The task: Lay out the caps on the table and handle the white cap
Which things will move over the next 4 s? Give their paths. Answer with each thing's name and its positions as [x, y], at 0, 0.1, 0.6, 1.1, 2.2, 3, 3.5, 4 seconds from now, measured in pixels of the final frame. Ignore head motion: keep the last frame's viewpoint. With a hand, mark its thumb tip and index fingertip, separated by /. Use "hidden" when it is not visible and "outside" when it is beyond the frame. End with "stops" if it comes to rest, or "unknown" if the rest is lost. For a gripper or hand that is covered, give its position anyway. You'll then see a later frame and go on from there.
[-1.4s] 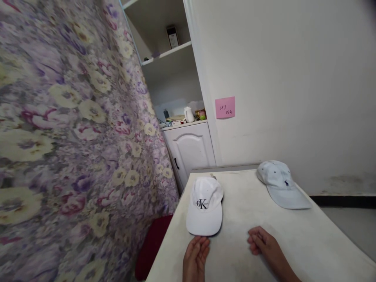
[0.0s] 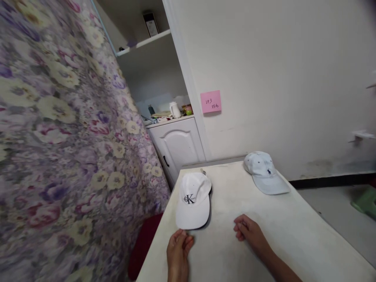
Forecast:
white CK baseball cap: [193, 200] [193, 200] [191, 196] [190, 186] [238, 221] [240, 232] [240, 227] [241, 231]
left hand: [186, 232]/[182, 230] [187, 233]/[184, 231] [185, 221]/[182, 218] [182, 203]/[177, 194] [222, 234]/[227, 226] [215, 218]/[219, 213] [215, 213]/[218, 208] [216, 216]/[220, 211]
right hand: [237, 223]/[235, 225] [236, 224]/[235, 225] [236, 223]/[235, 225] [235, 222]/[235, 224] [251, 212]/[243, 209] [255, 206]/[247, 205] [252, 208]/[240, 213] [256, 213]/[244, 215]

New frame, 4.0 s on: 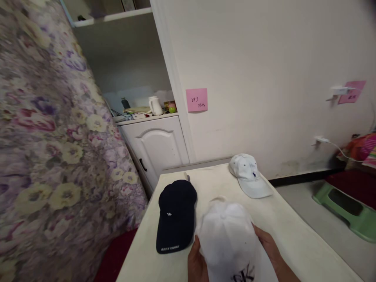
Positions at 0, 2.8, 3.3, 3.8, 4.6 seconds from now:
white CK baseball cap: [231, 248] [231, 247] [231, 252] [233, 254] [237, 255]
right hand: [247, 225]/[235, 229] [254, 221]/[242, 224] [256, 232]/[251, 232] [258, 246]/[246, 233] [257, 236]/[245, 237]

